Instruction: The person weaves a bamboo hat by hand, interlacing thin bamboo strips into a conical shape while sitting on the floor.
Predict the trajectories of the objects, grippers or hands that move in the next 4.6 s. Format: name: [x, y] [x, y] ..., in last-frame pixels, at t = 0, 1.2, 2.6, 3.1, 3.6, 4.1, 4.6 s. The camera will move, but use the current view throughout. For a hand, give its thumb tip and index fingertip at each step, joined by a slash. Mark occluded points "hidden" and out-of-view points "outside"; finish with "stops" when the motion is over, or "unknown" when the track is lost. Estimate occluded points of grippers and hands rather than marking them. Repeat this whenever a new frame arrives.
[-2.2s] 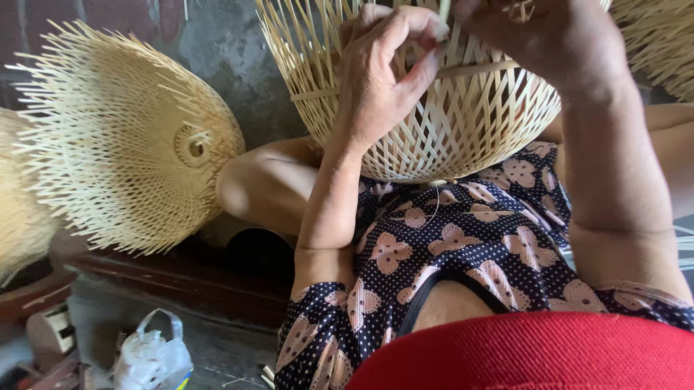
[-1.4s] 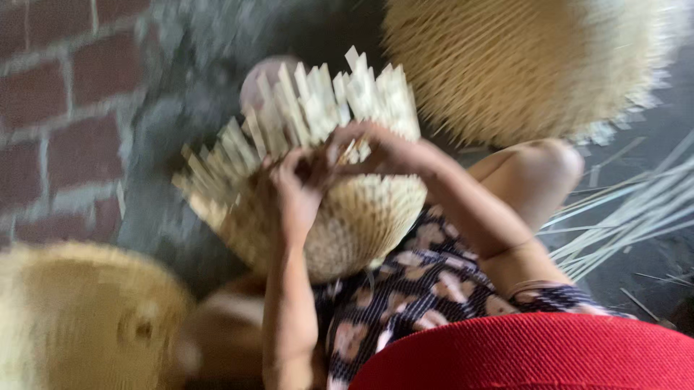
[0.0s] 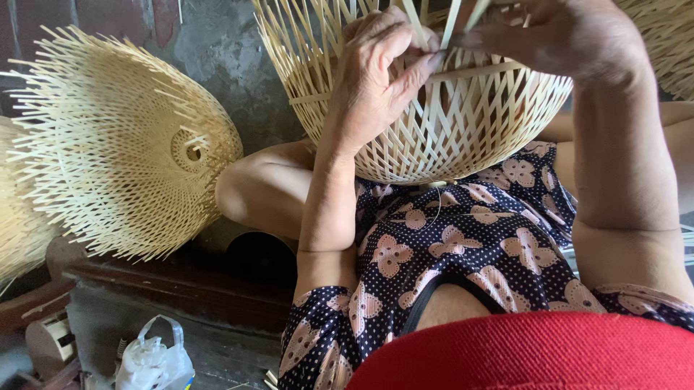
left hand: [439, 56]/[428, 46] [455, 37]/[450, 16] [444, 28]/[436, 26] [446, 45]/[439, 25] [451, 54]/[443, 12] [448, 49]/[431, 6] [419, 106]/[410, 89]
right hand: [465, 39]/[462, 34] [504, 8]/outside [464, 11]/outside [470, 6]/outside [465, 7]/[475, 5] [468, 24]/[473, 11] [489, 73]/[505, 73]

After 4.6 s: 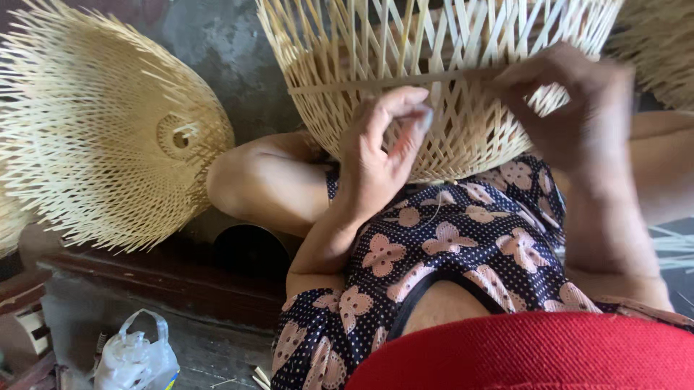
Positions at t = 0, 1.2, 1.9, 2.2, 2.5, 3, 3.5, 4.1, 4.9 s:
unfinished woven bamboo hat with a band around it: [434, 78] [423, 77] [438, 75] [427, 67] [423, 78] [419, 80] [422, 75] [417, 80] [410, 76]
left hand: [423, 108]/[416, 90] [408, 31]/outside [433, 46]/[419, 21] [433, 40]/[434, 28] [430, 46]/[418, 39] [428, 49]/[412, 37] [417, 42]/[403, 11] [409, 37]/[390, 19] [404, 43]/[392, 41]

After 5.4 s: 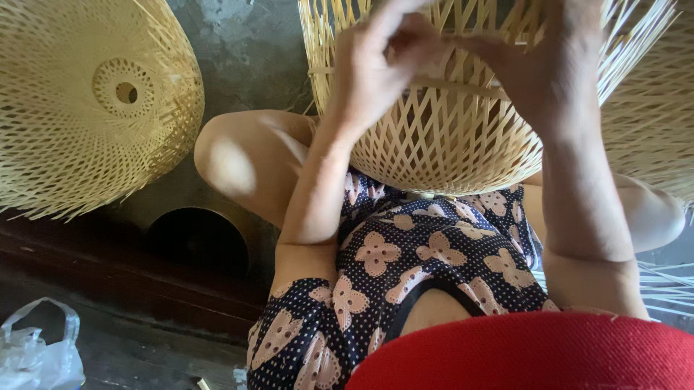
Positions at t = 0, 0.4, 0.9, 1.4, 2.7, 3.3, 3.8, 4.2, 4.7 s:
unfinished woven bamboo hat with a band around it: [453, 87] [455, 83] [442, 101] [462, 104] [477, 108] [469, 107] [461, 99] stops
left hand: [417, 33]/outside [311, 26]/[307, 19] [325, 47]/[324, 40] [384, 56]/[383, 41] [489, 77]/[486, 13] [484, 75]/[485, 41] [464, 58]/outside [470, 74]/[459, 59] [451, 60]/[452, 56]
right hand: [495, 50]/outside [612, 69]/[650, 43] [602, 84]/[587, 66] [588, 85]/[603, 63] [500, 74]/[522, 57] [502, 52]/[516, 30] [502, 64]/[513, 45] [496, 49]/[515, 20] [470, 45]/[490, 24]

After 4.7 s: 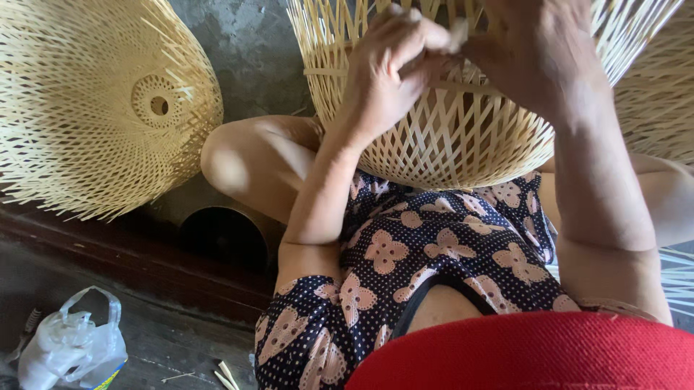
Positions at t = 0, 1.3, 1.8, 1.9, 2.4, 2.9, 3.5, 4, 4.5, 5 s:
unfinished woven bamboo hat with a band around it: [453, 87] [469, 86] [467, 87] [467, 88] [456, 90] [459, 98] [454, 86] [456, 94] stops
left hand: [444, 49]/[444, 46] [456, 71]/[453, 52] [457, 73]/[452, 55] [457, 72]/[453, 55] [310, 33]/[307, 31] [300, 52]/[320, 54] [313, 49]/[308, 35] [472, 73]/[466, 11] [475, 78]/[464, 62] [472, 78]/[466, 61]
right hand: [461, 33]/[477, 11] [503, 152]/[543, 85] [489, 156]/[539, 94] [494, 157]/[540, 92] [611, 109]/[639, 76] [613, 90]/[586, 64] [633, 73]/[628, 70] [509, 54]/[523, 31] [488, 54]/[494, 33] [483, 60]/[482, 45]

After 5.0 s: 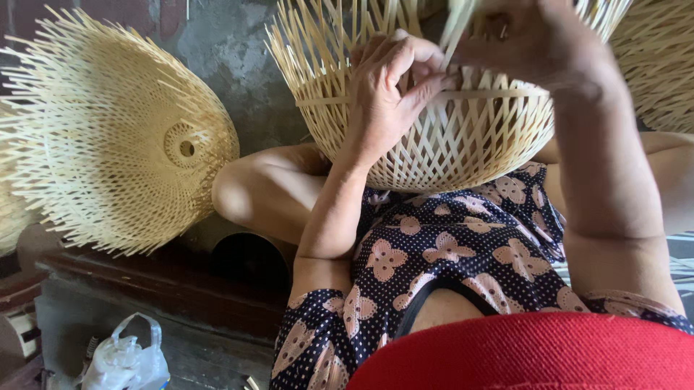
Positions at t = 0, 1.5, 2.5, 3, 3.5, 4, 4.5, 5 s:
left hand: [447, 72]/[436, 57] [428, 57]/[416, 48] [396, 102]/[346, 41] [372, 113]/[317, 52] [372, 98]/[320, 50] [375, 96]/[300, 46] [467, 96]/[440, 19] [466, 91]/[431, 16]
right hand: [458, 52]/[455, 37] [463, 45]/[465, 23] [583, 95]/[675, 21] [585, 109]/[632, 22] [588, 58]/[612, 13] [584, 89]/[609, 5] [591, 88]/[605, 6] [587, 78]/[582, 24]

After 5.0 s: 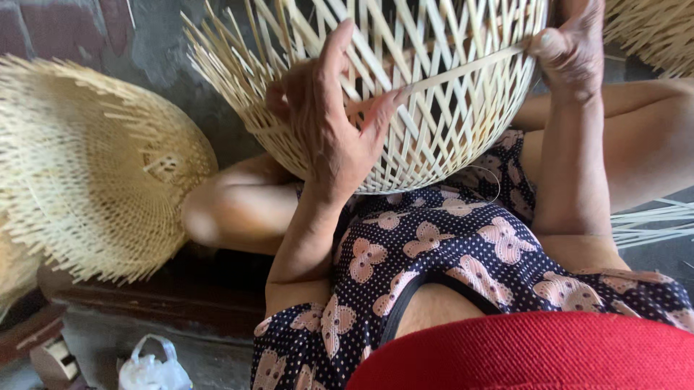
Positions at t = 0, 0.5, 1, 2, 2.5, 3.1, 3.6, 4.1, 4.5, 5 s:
unfinished woven bamboo hat with a band around it: [385, 85] [384, 95] [407, 86] [373, 102] [373, 102] [389, 95] [375, 90] [372, 92] [362, 97] [354, 105]
left hand: [408, 93]/[341, 30] [231, 95]/[171, 83] [224, 86]/[246, 77] [387, 84]/[352, 35] [379, 81]/[366, 79] [389, 76]/[375, 67] [388, 76]/[368, 63] [394, 79]/[370, 63] [390, 70]/[372, 58] [353, 54]/[319, 20]
right hand: [546, 47]/outside [566, 38]/outside outside [423, 50]/[417, 16] [410, 73]/[427, 53] [421, 50]/[430, 34] [421, 42]/[432, 24] [416, 47]/[417, 18] [405, 47]/[402, 26] [404, 66]/[403, 51]

